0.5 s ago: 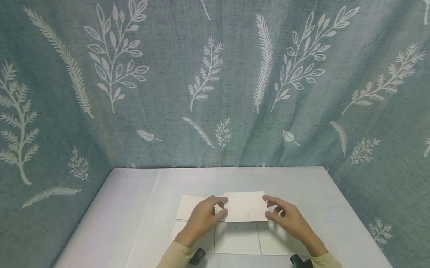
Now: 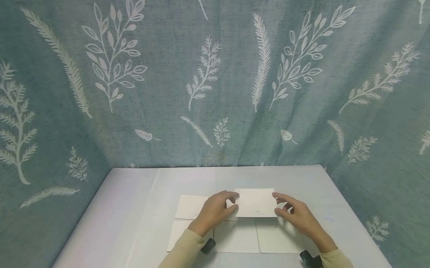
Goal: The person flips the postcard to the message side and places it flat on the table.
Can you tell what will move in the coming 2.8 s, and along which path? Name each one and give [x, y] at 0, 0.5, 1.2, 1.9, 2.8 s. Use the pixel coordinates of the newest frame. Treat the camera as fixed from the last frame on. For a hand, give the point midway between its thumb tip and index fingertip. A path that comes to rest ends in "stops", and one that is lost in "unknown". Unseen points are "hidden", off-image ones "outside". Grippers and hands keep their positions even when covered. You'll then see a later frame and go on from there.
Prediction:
white postcard: [256, 203] [264, 202] [274, 204] [274, 207] [274, 207]
left hand: [232, 199] [240, 198] [250, 202] stops
right hand: [268, 201] [275, 202] [285, 203] [285, 207] [283, 207]

